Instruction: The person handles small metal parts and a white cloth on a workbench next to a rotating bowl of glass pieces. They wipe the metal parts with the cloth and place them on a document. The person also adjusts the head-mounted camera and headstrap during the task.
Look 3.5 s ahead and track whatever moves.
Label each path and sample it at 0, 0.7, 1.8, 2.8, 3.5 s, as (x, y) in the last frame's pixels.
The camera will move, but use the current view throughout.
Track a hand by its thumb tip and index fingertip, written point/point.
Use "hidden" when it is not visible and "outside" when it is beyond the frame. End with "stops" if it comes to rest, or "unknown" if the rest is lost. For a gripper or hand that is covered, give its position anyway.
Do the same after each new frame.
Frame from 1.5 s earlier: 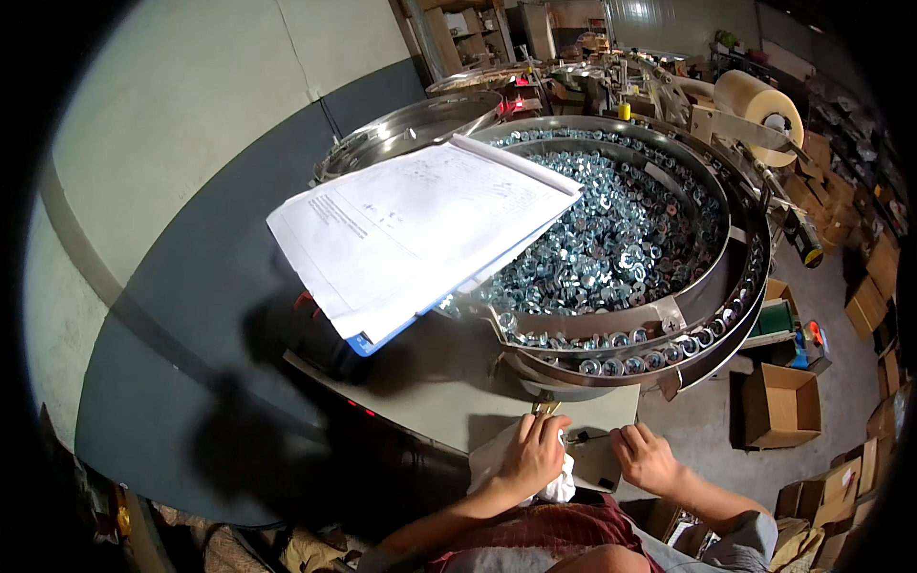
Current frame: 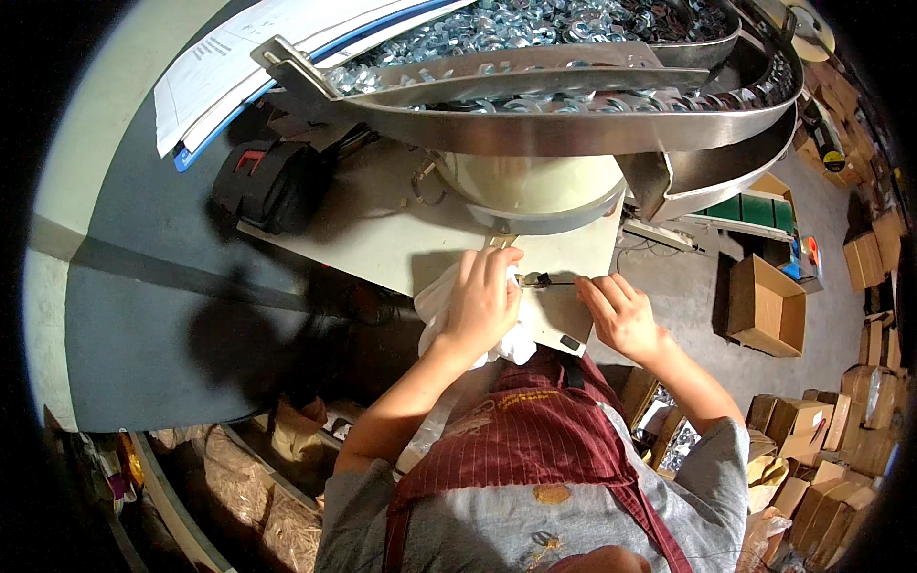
white cloth: (447, 309) (443, 313) (220, 259) (243, 187) (243, 187)
black hex key: (562, 284) (558, 294) (364, 204) (364, 204) hidden
small brass-colored metal bracket with black fitting: (532, 279) (531, 280) (525, 282) (534, 290) (609, 290)
left hand: (508, 282)/(515, 254) (507, 281)/(512, 256) (197, 233)/(209, 232) (314, 185)/(323, 167) (370, 228)/(363, 219)
right hand: (595, 312)/(583, 280) (592, 290)/(585, 287) (410, 270)/(385, 241) (562, 306)/(563, 283) (635, 299)/(644, 303)

